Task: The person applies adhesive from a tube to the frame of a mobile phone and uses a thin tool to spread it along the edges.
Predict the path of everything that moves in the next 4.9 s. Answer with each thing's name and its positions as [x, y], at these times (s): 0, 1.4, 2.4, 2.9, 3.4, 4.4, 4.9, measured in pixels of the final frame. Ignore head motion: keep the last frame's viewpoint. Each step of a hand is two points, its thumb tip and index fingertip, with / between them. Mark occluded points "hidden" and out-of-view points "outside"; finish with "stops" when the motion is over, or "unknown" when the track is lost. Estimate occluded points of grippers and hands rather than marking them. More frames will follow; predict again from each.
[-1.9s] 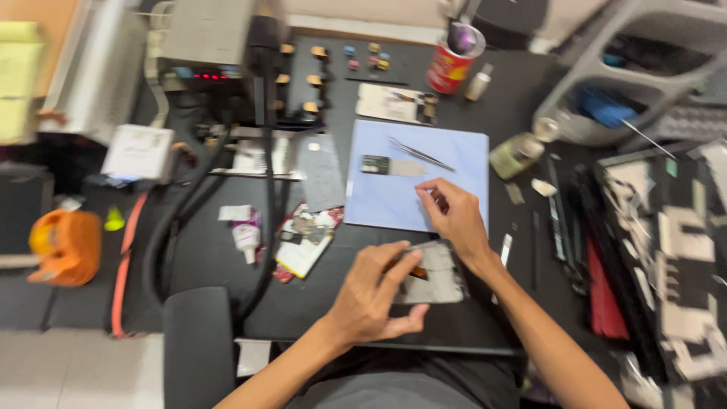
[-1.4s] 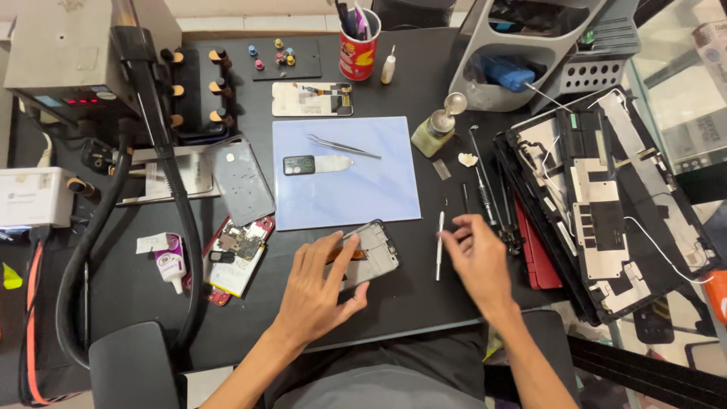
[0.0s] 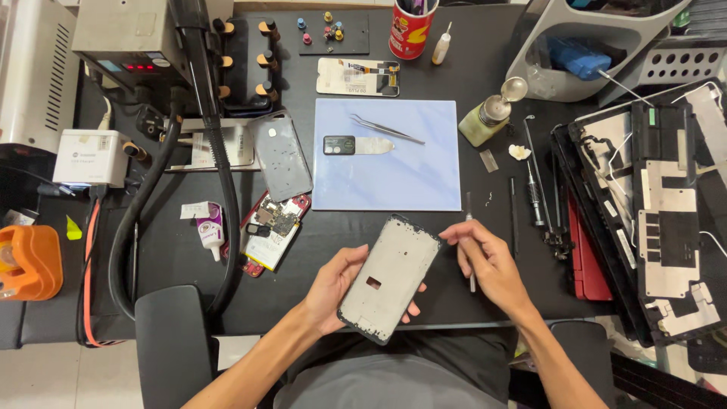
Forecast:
grey phone frame with black edges: [390, 279] [386, 255] [382, 254] [382, 254] [387, 257] stops
thin silver-handled blade tool: [470, 244] [463, 250] [522, 233] [458, 285] [447, 296] [446, 295] [445, 302]
left hand: [366, 248]/[417, 263] [389, 280]/[375, 224] [388, 277]/[375, 221] [391, 277]/[379, 218] [399, 280]/[378, 224] stops
right hand: [459, 235]/[443, 233] [452, 250]/[452, 240] [482, 244]/[478, 226] [437, 268]/[444, 263] [424, 274]/[436, 272] stops

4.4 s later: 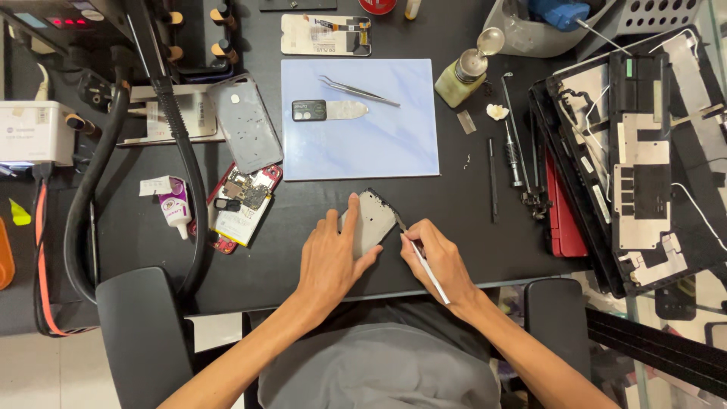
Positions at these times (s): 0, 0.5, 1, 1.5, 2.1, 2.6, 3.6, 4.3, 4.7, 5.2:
grey phone frame with black edges: [363, 227] [365, 228] [366, 227] [365, 228] [366, 228] [365, 228] [389, 296] [397, 295] [357, 226] [358, 226]
thin silver-handled blade tool: [424, 261] [423, 268] [424, 264] [424, 263] [426, 263] [426, 265] [480, 312] [489, 314] [413, 263] [418, 263]
left hand: [376, 250]/[352, 196] [380, 248]/[350, 197] [381, 251]/[353, 199] [380, 250]/[354, 200] [379, 250]/[353, 199] [378, 251]/[353, 200] [415, 337]/[347, 246] [413, 337]/[363, 238] [365, 253]/[353, 191] [364, 253]/[353, 192]
right hand: [403, 241]/[412, 237] [399, 244]/[410, 240] [401, 241]/[410, 237] [399, 238]/[408, 236] [399, 237]/[409, 236] [400, 238]/[409, 236] [441, 307]/[427, 290] [461, 292]/[434, 269] [395, 253]/[398, 240] [398, 247]/[404, 236]

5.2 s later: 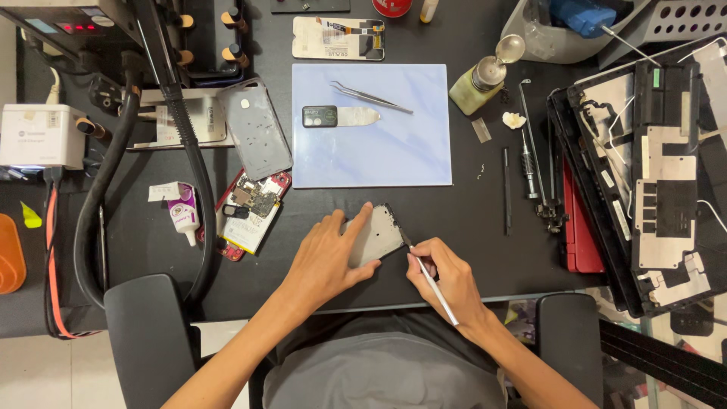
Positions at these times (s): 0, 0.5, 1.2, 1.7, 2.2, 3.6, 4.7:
thin silver-handled blade tool: [431, 279] [431, 278] [432, 280] [432, 278] [429, 280] [445, 286] [454, 270]
right hand: [410, 261]/[417, 250] [409, 260]/[415, 252] [411, 258]/[417, 252] [410, 257]/[416, 249] [410, 262]/[415, 253] [420, 267]/[423, 252] [426, 250]/[416, 239]

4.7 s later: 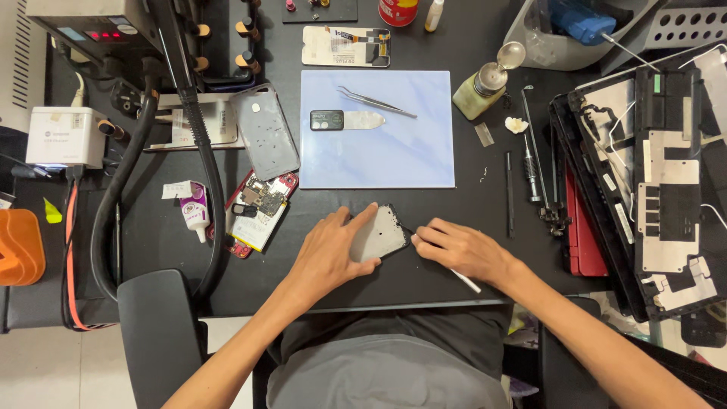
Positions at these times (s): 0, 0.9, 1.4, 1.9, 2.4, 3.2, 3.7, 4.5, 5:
thin silver-handled blade tool: [457, 273] [436, 268] [447, 293] [449, 275] [437, 273] [436, 270] [439, 273] [436, 271] [432, 268]
right hand: [429, 253]/[419, 242] [420, 248]/[424, 242] [426, 257]/[419, 230] [427, 252]/[435, 238] [412, 255]/[420, 250] [413, 257]/[420, 252] [413, 256]/[424, 250] [412, 255]/[421, 248] [409, 252]/[415, 247]

